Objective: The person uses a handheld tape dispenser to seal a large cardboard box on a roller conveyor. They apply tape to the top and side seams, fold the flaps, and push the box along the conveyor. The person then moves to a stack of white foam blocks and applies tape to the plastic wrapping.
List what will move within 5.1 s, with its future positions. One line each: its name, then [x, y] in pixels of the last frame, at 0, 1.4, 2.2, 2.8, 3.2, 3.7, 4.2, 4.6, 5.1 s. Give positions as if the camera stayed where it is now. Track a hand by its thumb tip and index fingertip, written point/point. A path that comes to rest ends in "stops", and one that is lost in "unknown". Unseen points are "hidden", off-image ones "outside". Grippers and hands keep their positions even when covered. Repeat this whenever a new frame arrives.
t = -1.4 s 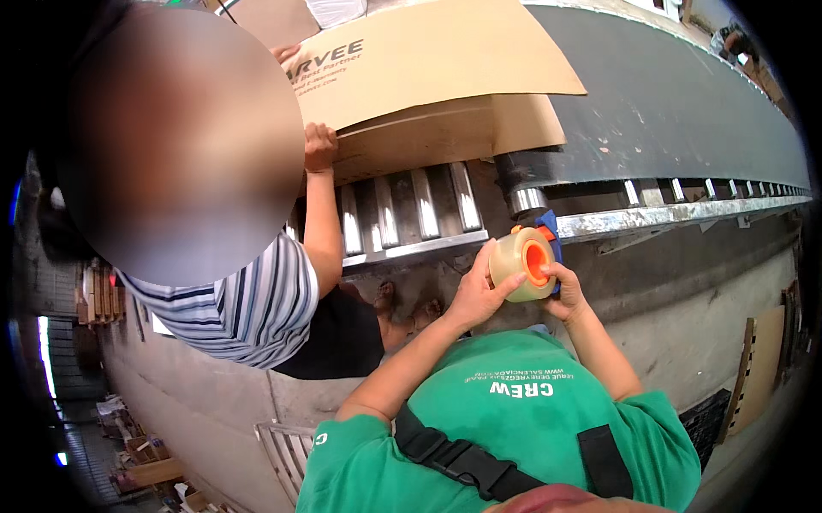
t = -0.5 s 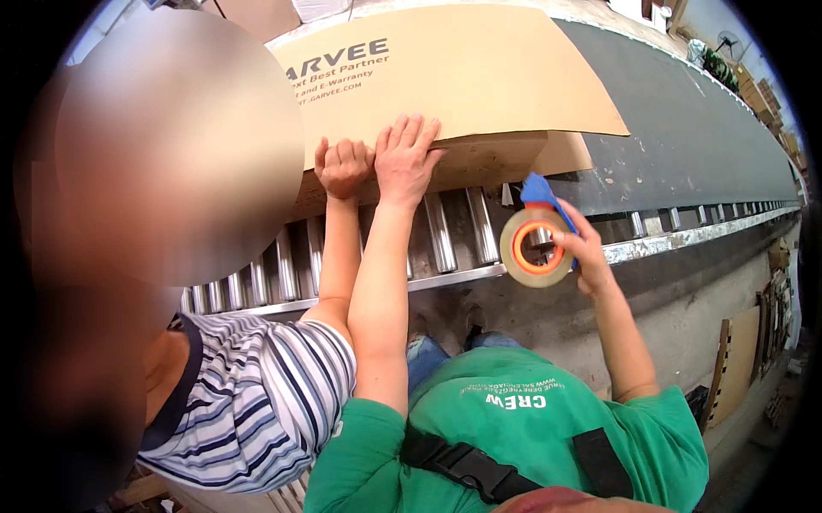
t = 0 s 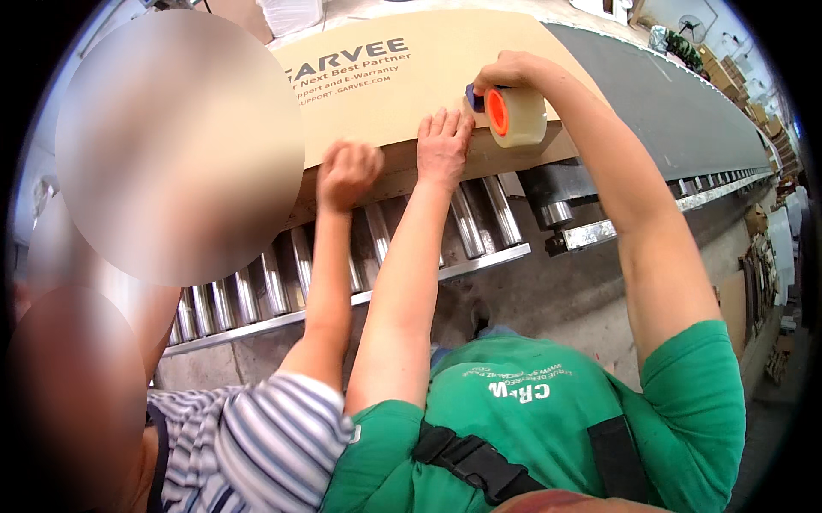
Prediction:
blue and orange tape dispenser with clear tape roll: [509, 113] [393, 156] [457, 238] [449, 258] [435, 275] [383, 256] [368, 256] [354, 253] [350, 235]
large GARVEE cardboard box: [379, 96] [322, 121] [343, 120] stops
left hand: [468, 136]/[470, 117] [343, 173]/[338, 147] [356, 196]/[348, 171] [409, 221]/[405, 207] [384, 209]/[382, 211] [356, 211]/[362, 237] [343, 213]/[353, 226] [341, 210]/[348, 226] [328, 171]/[328, 183]
right hand: [477, 92]/[497, 86] [371, 143]/[390, 119] [501, 210]/[458, 201] [490, 230]/[440, 227] [476, 254]/[435, 255] [382, 306]/[394, 246] [367, 299]/[370, 247] [364, 297]/[355, 245] [351, 281]/[347, 229]

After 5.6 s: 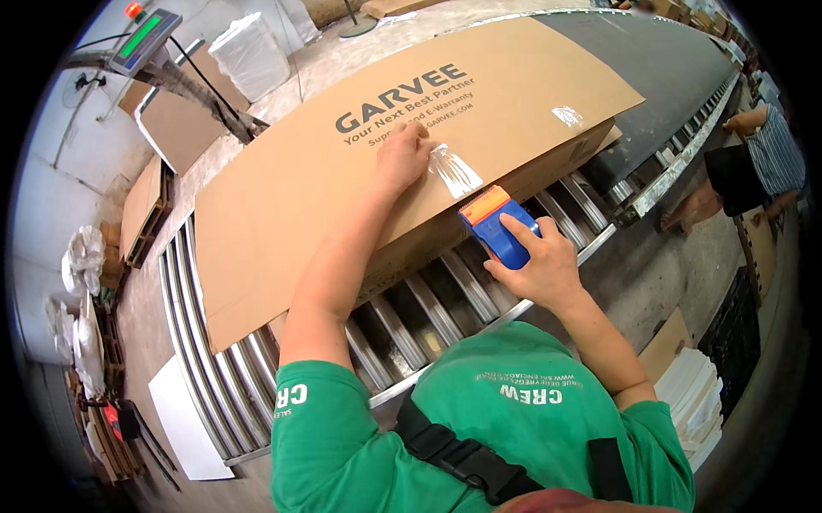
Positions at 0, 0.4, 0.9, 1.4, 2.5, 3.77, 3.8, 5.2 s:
blue and orange tape dispenser with clear tape roll: [500, 227] [502, 225] [507, 236] [517, 245] [372, 291] [404, 373] [401, 376] [325, 303]
large GARVEE cardboard box: [408, 154] [410, 159] [402, 166] [400, 169] [364, 194] [300, 265] [300, 265] [330, 208]
left hand: [431, 142]/[424, 138] [449, 185]/[436, 153] [450, 218]/[445, 170] [456, 219]/[447, 174] [334, 291]/[316, 274] [331, 348]/[357, 355] [323, 339]/[360, 359] [316, 255]/[322, 243]
right hand: [493, 266]/[506, 220] [498, 264]/[509, 216] [502, 270]/[513, 229] [488, 231]/[506, 215] [335, 295]/[357, 258] [430, 373]/[412, 329] [424, 381]/[414, 326] [323, 339]/[339, 291]

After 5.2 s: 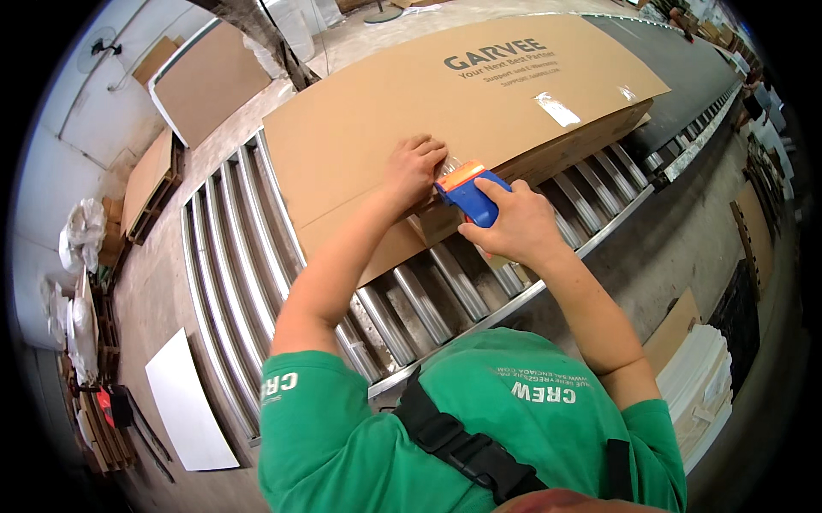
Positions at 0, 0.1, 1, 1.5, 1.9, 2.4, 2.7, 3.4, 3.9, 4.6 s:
blue and orange tape dispenser with clear tape roll: [473, 194] [475, 196] [501, 243] [519, 226] [513, 266] [660, 213] [671, 202] [575, 151] [561, 149] [680, 97]
large GARVEE cardboard box: [469, 115] [473, 119] [458, 129] [475, 123] [495, 109] [526, 112] [526, 112] [489, 103] [497, 115] [500, 118]
left hand: [436, 164]/[444, 153] [434, 173]/[443, 160] [446, 208]/[440, 160] [481, 192]/[459, 140] [472, 193]/[459, 137] [580, 187]/[597, 209] [601, 200]/[604, 208] [406, 211]/[392, 218] [367, 179]/[332, 225] [390, 167]/[343, 195]
right hand: [469, 231]/[485, 184] [471, 233]/[486, 185] [494, 280]/[508, 236] [495, 211]/[502, 204] [488, 253]/[497, 241] [654, 234]/[636, 189] [654, 222]/[647, 194] [566, 168]/[544, 150] [587, 173]/[579, 170] [683, 125]/[671, 105]

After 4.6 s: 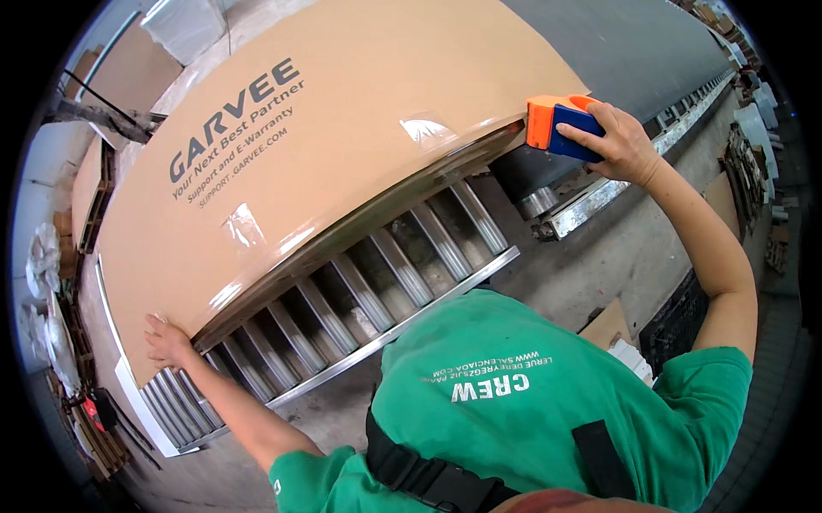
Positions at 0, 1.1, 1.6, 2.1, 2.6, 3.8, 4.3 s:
blue and orange tape dispenser with clear tape roll: [565, 127] [517, 68] [400, 57] stops
large GARVEE cardboard box: [295, 160] [266, 175] [268, 166] [258, 178] [266, 188] [327, 211] [290, 239]
left hand: [157, 310]/[144, 332] [426, 176]/[425, 136] [217, 339]/[170, 332] [401, 256]/[404, 255] [471, 164]/[466, 150] [501, 234]/[497, 231] [417, 219]/[417, 224]
right hand: [592, 154]/[560, 127] [535, 30]/[506, 35] [433, 6]/[429, 25] [355, 6]/outside [337, 7]/[333, 7] [409, 108]/[375, 106] [445, 155]/[418, 130]

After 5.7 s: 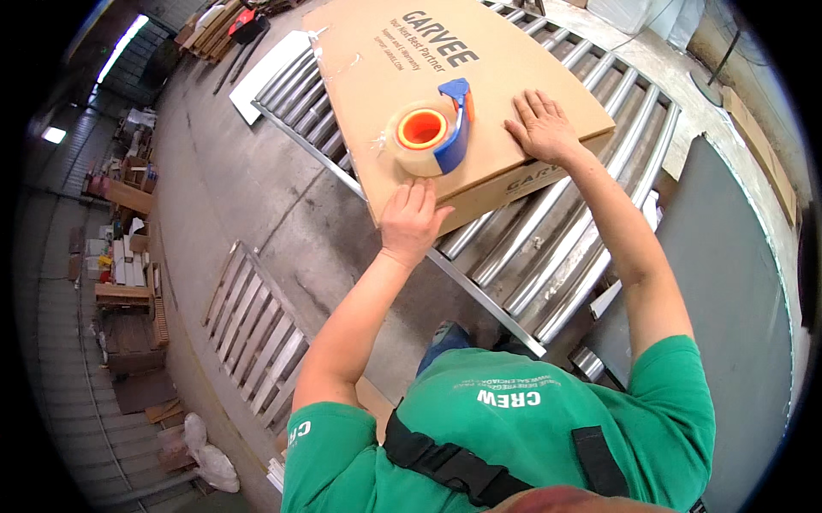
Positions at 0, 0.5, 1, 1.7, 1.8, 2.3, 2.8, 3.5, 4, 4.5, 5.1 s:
blue and orange tape dispenser with clear tape roll: [433, 132] [438, 140] [632, 226] [593, 145] [604, 168] [584, 204] [461, 167] [482, 250] [517, 240] [612, 139] [615, 189]
large GARVEE cardboard box: [437, 103] [426, 92] [433, 94] [449, 94] [448, 92] [448, 96] [412, 101] [405, 107] [455, 85] [545, 85] [568, 87]
left hand: [445, 218]/[430, 187] [449, 221]/[442, 196] [543, 165]/[535, 123] [550, 169]/[539, 137] [547, 166]/[537, 133] [553, 168]/[578, 128] [417, 219]/[402, 167] [432, 224]/[467, 170] [494, 180]/[499, 134] [579, 146]/[588, 117] [579, 149]/[590, 112]
right hand: [507, 123]/[520, 97] [455, 139]/[479, 154] [641, 234]/[630, 225] [568, 121]/[583, 113] [582, 155]/[597, 146] [569, 190]/[578, 183] [430, 156]/[462, 129] [461, 247]/[490, 235] [513, 224]/[514, 222] [625, 117]/[615, 121] [621, 164]/[601, 169]

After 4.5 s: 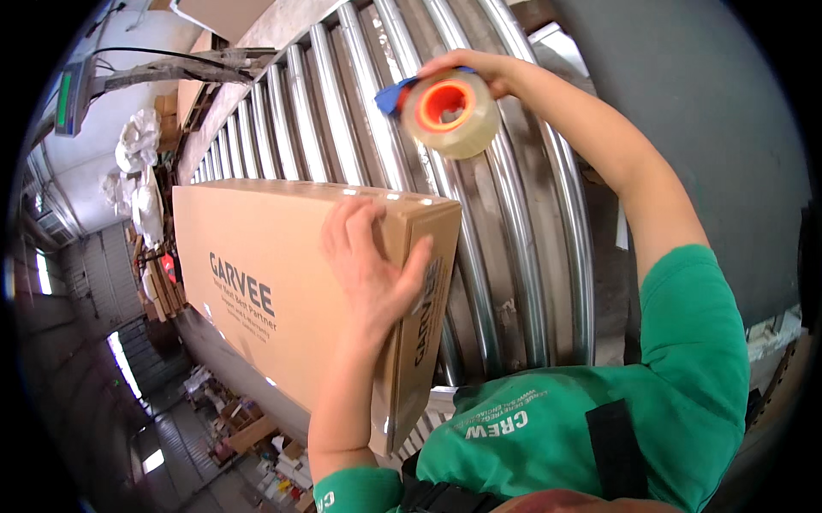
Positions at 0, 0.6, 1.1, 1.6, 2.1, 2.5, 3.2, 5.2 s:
blue and orange tape dispenser with clear tape roll: [444, 110] [513, 199] [507, 268] [484, 130] [516, 243] [507, 318] [380, 155] [454, 210]
large GARVEE cardboard box: [308, 285] [315, 255] [310, 283] [321, 275] [318, 258] [319, 294] [280, 300] [282, 293]
left hand: [420, 241]/[381, 209] [422, 253]/[372, 212] [443, 243]/[410, 171] [419, 253]/[395, 200] [409, 261]/[386, 211] [457, 183]/[421, 191] [384, 318]/[331, 268] [316, 196]/[307, 194]
right hand: [418, 73]/[419, 87] [483, 184]/[475, 194] [470, 282]/[474, 281] [469, 95]/[461, 104] [508, 233]/[491, 219] [489, 324]/[471, 304] [329, 128]/[343, 136] [442, 143]/[451, 173]

